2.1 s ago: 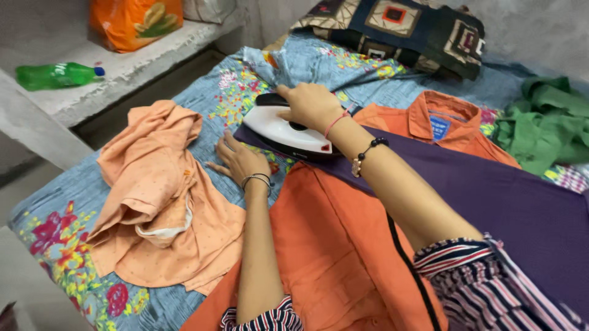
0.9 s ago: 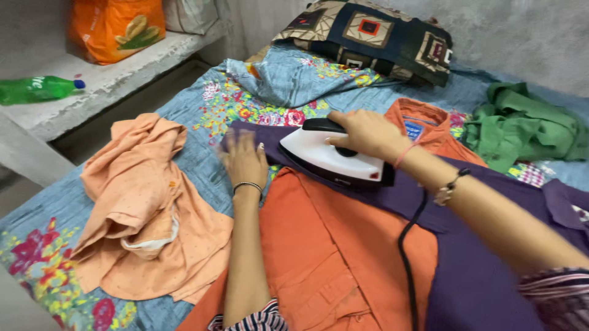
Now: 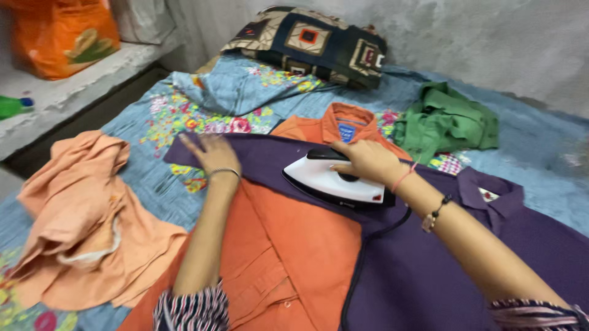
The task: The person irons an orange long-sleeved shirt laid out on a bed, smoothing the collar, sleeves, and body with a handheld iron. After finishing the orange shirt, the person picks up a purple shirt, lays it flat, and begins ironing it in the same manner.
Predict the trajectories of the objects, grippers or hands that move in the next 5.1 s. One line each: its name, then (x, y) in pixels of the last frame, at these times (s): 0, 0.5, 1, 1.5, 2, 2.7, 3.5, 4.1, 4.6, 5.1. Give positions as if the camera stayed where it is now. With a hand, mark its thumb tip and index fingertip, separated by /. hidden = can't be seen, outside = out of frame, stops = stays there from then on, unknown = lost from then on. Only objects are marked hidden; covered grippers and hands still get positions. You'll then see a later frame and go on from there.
white and black clothes iron: (339, 177) (397, 208) (409, 224) (451, 229) (472, 314) outside outside outside outside outside
left hand: (230, 152)/(217, 139) (311, 173)/(284, 145) (341, 177)/(349, 154) (404, 218)/(396, 192) (406, 228)/(414, 199) outside outside outside outside outside
right hand: (334, 169)/(336, 148) (390, 193)/(397, 173) (401, 206)/(413, 177) (467, 199)/(477, 175) (485, 286)/(496, 253) outside/(499, 330) outside outside outside outside

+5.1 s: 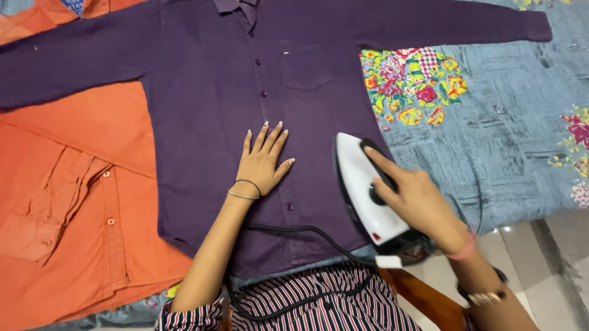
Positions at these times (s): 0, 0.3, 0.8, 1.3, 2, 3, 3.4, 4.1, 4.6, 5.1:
white and black clothes iron: (377, 194) (420, 166) (321, 81) (296, 20) (392, 23) (500, 47) (517, 45) (513, 53) (510, 28) (465, 14)
left hand: (292, 161)/(285, 131) (290, 155)/(282, 133) (277, 78)/(267, 60) (277, 85)/(266, 60) (363, 66)/(358, 44) (432, 60)/(430, 40) (431, 54)/(428, 34) (426, 55)/(422, 36) (432, 54)/(425, 34) (422, 52)/(417, 38)
right hand: (374, 182)/(369, 149) (417, 153)/(416, 115) (320, 63)/(318, 38) outside outside (512, 26)/(539, 5) (531, 22)/(554, 10) (526, 38)/(536, 20) (514, 9)/outside outside

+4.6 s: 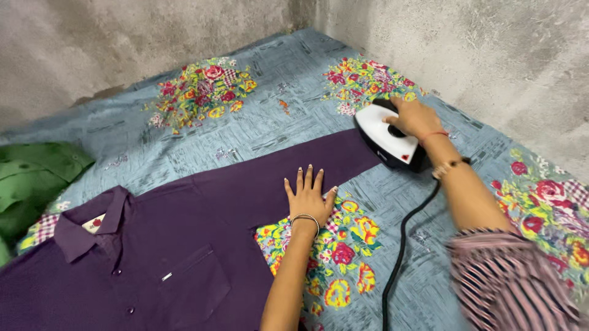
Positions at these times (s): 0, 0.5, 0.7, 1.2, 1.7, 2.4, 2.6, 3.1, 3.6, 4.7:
white and black clothes iron: (391, 135) (345, 141) (340, 153) (328, 155) (267, 192) (207, 228) (189, 215) (210, 298) (184, 265) outside
left hand: (336, 189)/(320, 170) (325, 189)/(315, 175) (318, 188)/(304, 173) (256, 215)/(250, 202) (222, 263)/(196, 245) (193, 260)/(162, 251) (198, 265)/(166, 255) (166, 330)/(138, 308) (161, 327)/(148, 304) outside
right hand: (384, 122)/(391, 102) (337, 129)/(339, 106) (330, 143)/(328, 118) (319, 143)/(317, 118) (257, 185)/(247, 158) (191, 219)/(187, 187) (175, 202)/(173, 175) (198, 290)/(193, 244) (161, 250)/(170, 218) outside

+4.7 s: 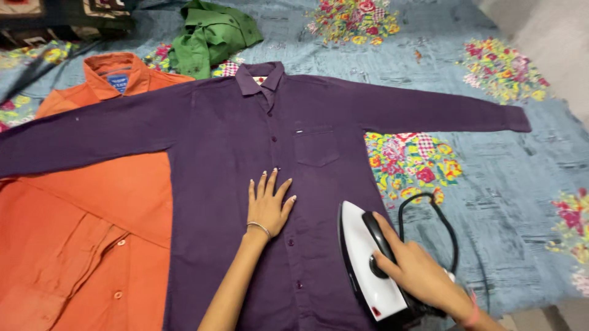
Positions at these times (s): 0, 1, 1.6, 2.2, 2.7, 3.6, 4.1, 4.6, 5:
white and black clothes iron: (376, 264) (339, 251) (375, 289) (314, 256) (251, 274) (249, 272) (237, 151) (232, 124) (201, 129)
left hand: (294, 198)/(289, 179) (295, 233)/(289, 208) (290, 234)/(288, 209) (224, 252)/(204, 228) (189, 269)/(178, 245) (187, 251)/(180, 217) (196, 163)/(179, 146) (191, 165)/(166, 150) (191, 163)/(151, 155)
right hand: (374, 256)/(379, 211) (336, 237)/(335, 197) (372, 279)/(372, 230) (311, 248)/(306, 202) (239, 259)/(234, 213) (233, 255)/(229, 207) (231, 127)/(239, 114) (221, 103)/(221, 98) (188, 116)/(173, 96)

